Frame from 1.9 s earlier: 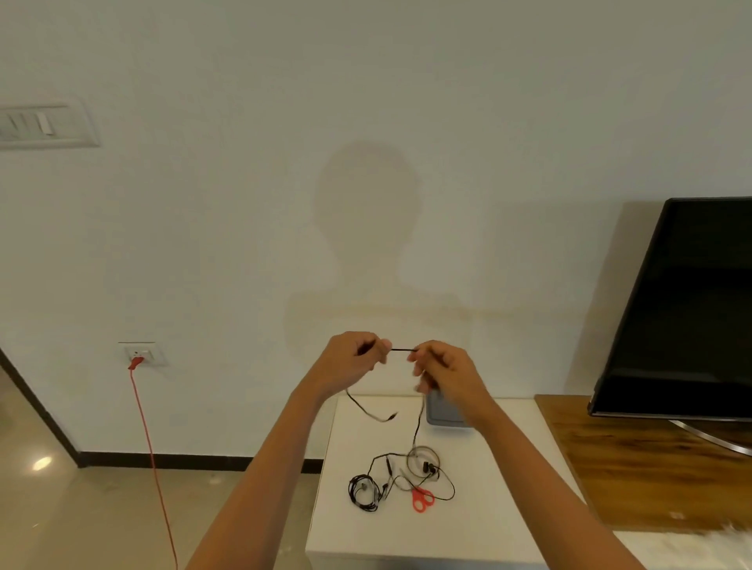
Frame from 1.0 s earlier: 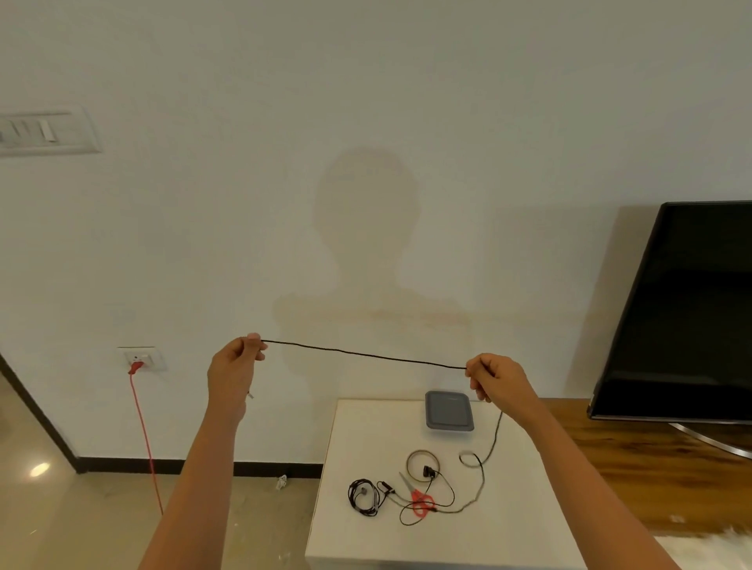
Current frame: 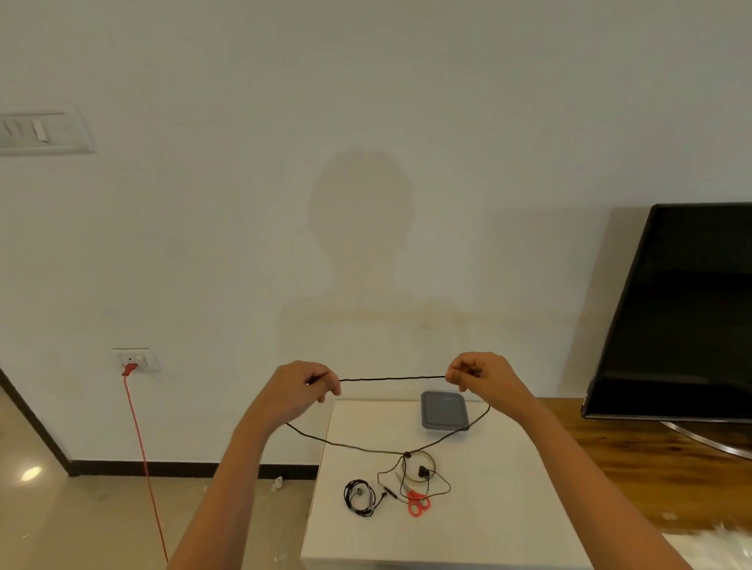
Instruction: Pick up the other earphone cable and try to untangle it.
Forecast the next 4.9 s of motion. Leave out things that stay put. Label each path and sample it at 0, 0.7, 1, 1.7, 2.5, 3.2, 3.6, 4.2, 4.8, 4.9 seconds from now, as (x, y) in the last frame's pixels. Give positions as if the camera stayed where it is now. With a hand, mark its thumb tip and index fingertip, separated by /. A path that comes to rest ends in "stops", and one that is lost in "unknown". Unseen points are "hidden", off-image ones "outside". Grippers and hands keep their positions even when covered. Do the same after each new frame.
black wired earphones with inline remote: (405, 423) (390, 368) (378, 364) (376, 388) (335, 338) (387, 377) (388, 392) (359, 344) (351, 342) (357, 347)
left hand: (331, 374)/(339, 393) (234, 364)/(251, 371) (231, 366)/(247, 371) (387, 349)/(392, 352) (273, 310)/(288, 322) (392, 339)/(394, 373) (401, 348)/(396, 363) (351, 299)/(349, 305) (353, 294)/(351, 302) (365, 302)/(364, 311)
right hand: (447, 373)/(444, 379) (453, 360)/(448, 376) (456, 354)/(458, 376) (379, 339)/(388, 365) (410, 357)/(406, 365) (409, 363)/(410, 367) (403, 362)/(393, 378) (410, 419)/(421, 453) (422, 471)/(423, 473) (420, 478)/(424, 460)

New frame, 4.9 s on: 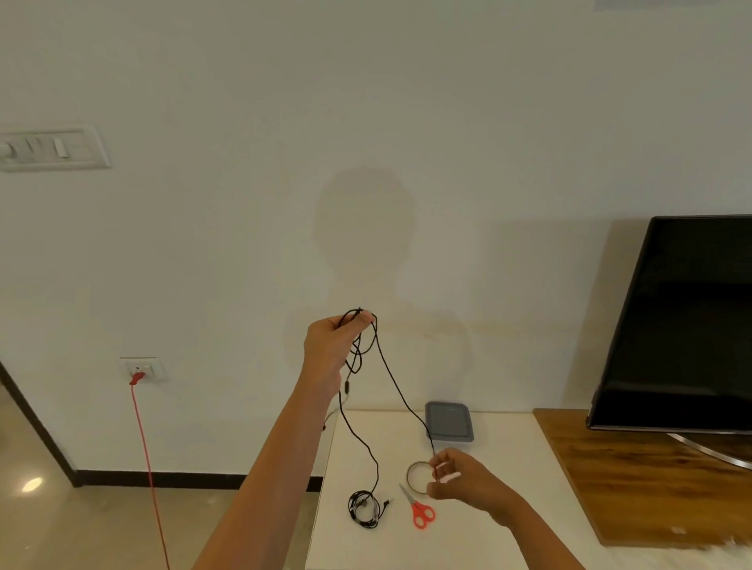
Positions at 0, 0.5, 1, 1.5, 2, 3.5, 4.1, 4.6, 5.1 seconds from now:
black wired earphones with inline remote: (363, 356) (387, 394) (391, 393) (396, 401) (401, 435) (421, 460) (406, 466) (414, 477) (409, 437)
left hand: (372, 312)/(370, 321) (384, 331)/(396, 355) (347, 366)/(346, 382) (359, 383)/(352, 386) (410, 400)/(405, 403) (380, 381)/(376, 410) (384, 374)/(395, 392) (381, 372)/(394, 388) (395, 381)/(407, 397)
right hand: (425, 488)/(429, 470) (387, 370)/(386, 365) (480, 420)/(476, 427) (505, 439)/(504, 443) (400, 428)/(392, 412) (418, 407)/(410, 385) (433, 383)/(425, 391) (408, 429)/(407, 462) (414, 380)/(402, 389)

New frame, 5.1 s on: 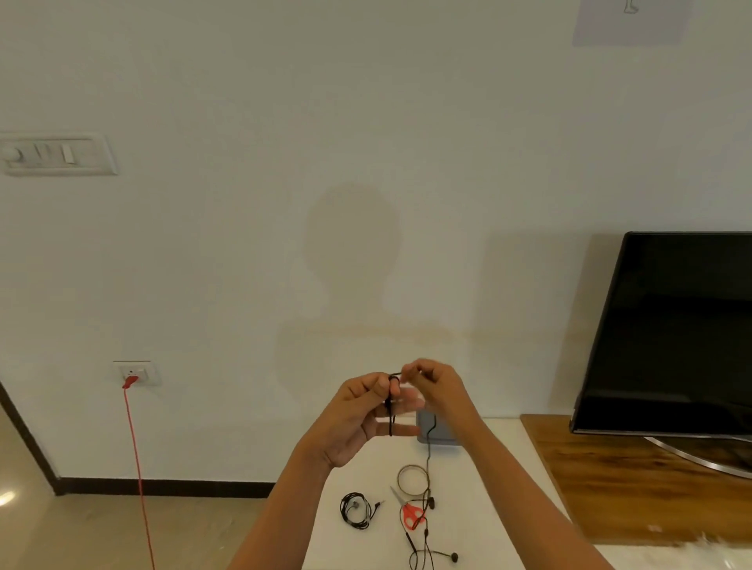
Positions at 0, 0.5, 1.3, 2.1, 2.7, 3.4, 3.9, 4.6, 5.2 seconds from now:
black wired earphones with inline remote: (402, 429) (401, 412) (404, 409) (378, 381) (396, 394) (398, 423) (383, 397) (397, 426) (386, 408)
left hand: (390, 377)/(402, 391) (400, 390)/(409, 404) (410, 389)/(418, 405) (365, 346)/(380, 352) (390, 360)/(401, 377) (402, 403)/(414, 425) (373, 364)/(386, 370) (393, 405)/(408, 418) (373, 381)/(395, 384)
right hand: (407, 378)/(396, 386) (410, 350)/(413, 376) (408, 334)/(408, 362) (407, 423)/(396, 443) (408, 371)/(405, 385) (406, 395)/(410, 385) (397, 438)/(389, 469) (409, 377)/(406, 386) (398, 441)/(386, 441)

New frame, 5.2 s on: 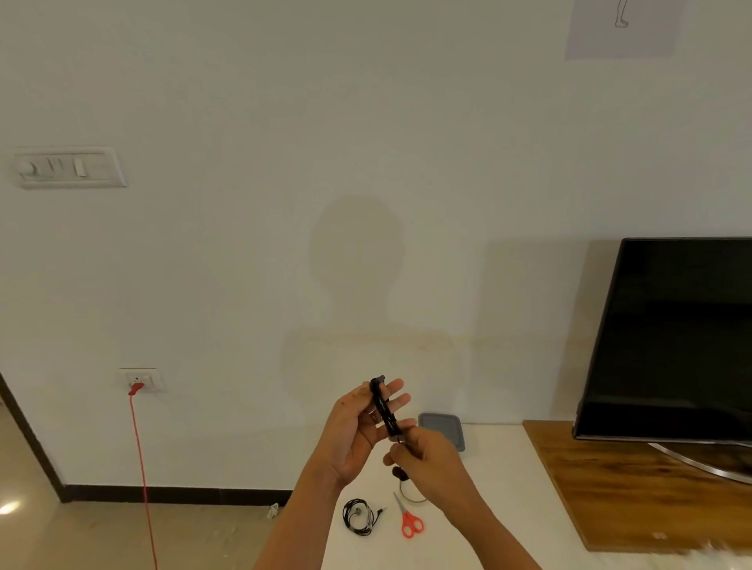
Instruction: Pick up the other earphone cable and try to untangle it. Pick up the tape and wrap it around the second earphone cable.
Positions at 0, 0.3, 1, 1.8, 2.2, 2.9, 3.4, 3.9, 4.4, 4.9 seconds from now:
black wired earphones with inline remote: (385, 411) (385, 412) (385, 411) (388, 433) (388, 435) (397, 440) (400, 440) (391, 435) (390, 437) (384, 432)
thin roll of tape: (414, 490) (414, 490) (414, 490) (414, 490) (414, 490) (414, 490) (414, 490) (414, 490) (414, 490) (421, 451)
red-handled scissors: (408, 518) (408, 518) (408, 518) (408, 518) (408, 518) (408, 518) (408, 518) (408, 518) (408, 518) (406, 421)
left hand: (373, 385)/(394, 388) (375, 387)/(392, 387) (380, 395)/(401, 396) (387, 413)/(406, 427) (388, 419)/(405, 435) (392, 426)/(407, 434) (393, 420)/(404, 431) (384, 428)/(390, 430) stops
right hand: (397, 444)/(386, 444) (400, 427)/(394, 431) (388, 419)/(384, 412) (392, 421)/(393, 417) (395, 416)/(392, 410) (404, 414)/(395, 411) (402, 403)/(389, 404) (418, 430)/(410, 431) (422, 500)/(415, 481) (425, 450)/(424, 450)

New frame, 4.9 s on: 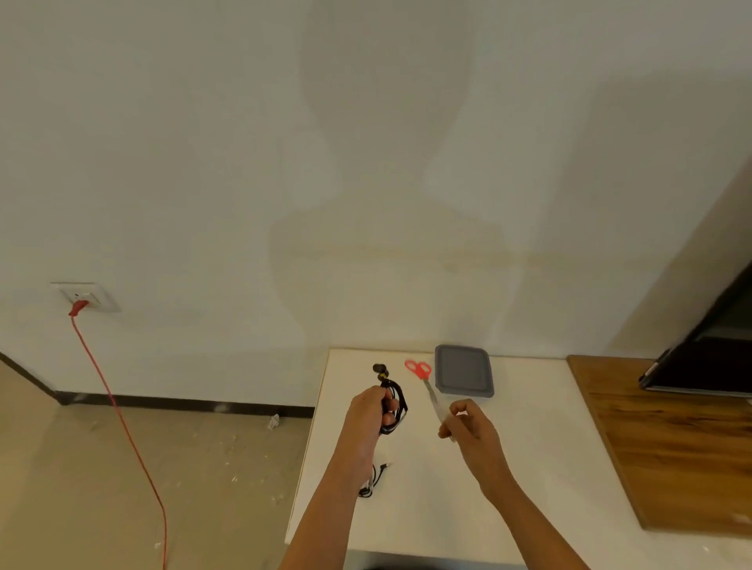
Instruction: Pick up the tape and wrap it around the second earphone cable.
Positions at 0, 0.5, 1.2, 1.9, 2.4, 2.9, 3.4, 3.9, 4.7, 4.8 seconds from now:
black wired earphones with inline remote: (390, 402) (414, 435) (405, 448) (410, 454) (412, 411) (405, 416) (403, 424) (406, 431) (407, 457) (399, 455)
thin roll of tape: (442, 417) (462, 413) (471, 455) (468, 430) (439, 412) (443, 425) (445, 442) (451, 452) (452, 483) (453, 485)
red-handled scissors: (423, 378) (445, 427) (416, 433) (426, 458) (426, 472) stops
left hand: (382, 397)/(393, 401) (417, 401)/(425, 428) (428, 446)/(414, 453) (430, 456)/(424, 472) (444, 405)/(441, 414) (440, 398)/(443, 399) (445, 406)/(431, 399) (458, 418)/(436, 402) (476, 451)/(444, 426) (475, 452)/(441, 423)
right hand: (447, 416)/(446, 418) (469, 425)/(465, 427) (464, 473)/(464, 477) (463, 452)/(459, 449) (443, 434)/(440, 441) (440, 427)/(427, 438) (445, 445)/(430, 454) (453, 456)/(431, 465) (463, 492)/(439, 501) (462, 497)/(438, 500)

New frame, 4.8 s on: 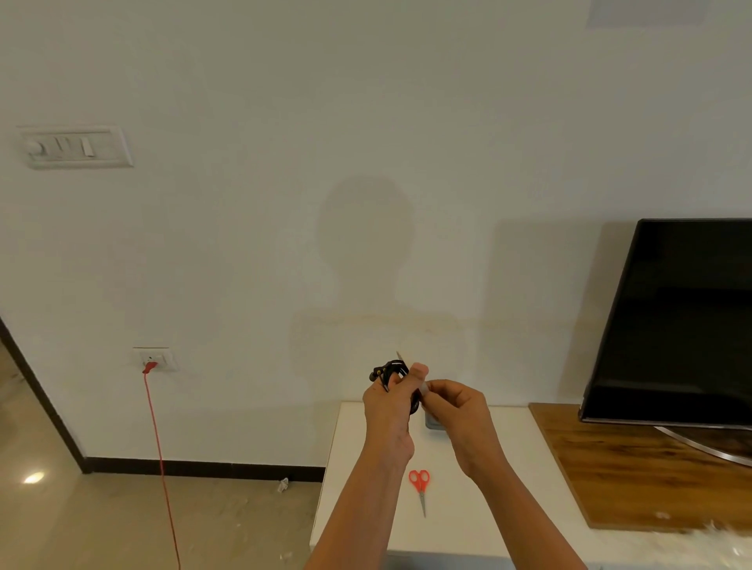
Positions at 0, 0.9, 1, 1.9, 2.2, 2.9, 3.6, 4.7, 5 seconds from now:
black wired earphones with inline remote: (397, 381) (395, 384) (396, 385) (367, 377) (392, 385) (396, 386) (386, 395) (393, 435) (402, 442)
thin roll of tape: (419, 387) (420, 389) (420, 389) (425, 392) (423, 398) (425, 400) (427, 455) (445, 464) (432, 489)
left hand: (427, 371)/(415, 370) (421, 370)/(410, 372) (422, 371)/(411, 372) (404, 377)/(390, 396) (419, 392)/(400, 405) (407, 389)/(404, 383) (401, 407)/(391, 412) (389, 430)/(406, 444) (380, 446)/(392, 442)
right hand: (423, 388)/(413, 387) (421, 391)/(412, 388) (422, 393)/(414, 388) (428, 400)/(423, 383) (419, 400)/(424, 390) (417, 405)/(421, 391) (412, 418)/(407, 422) (419, 423)/(416, 431) (408, 450)/(407, 462)

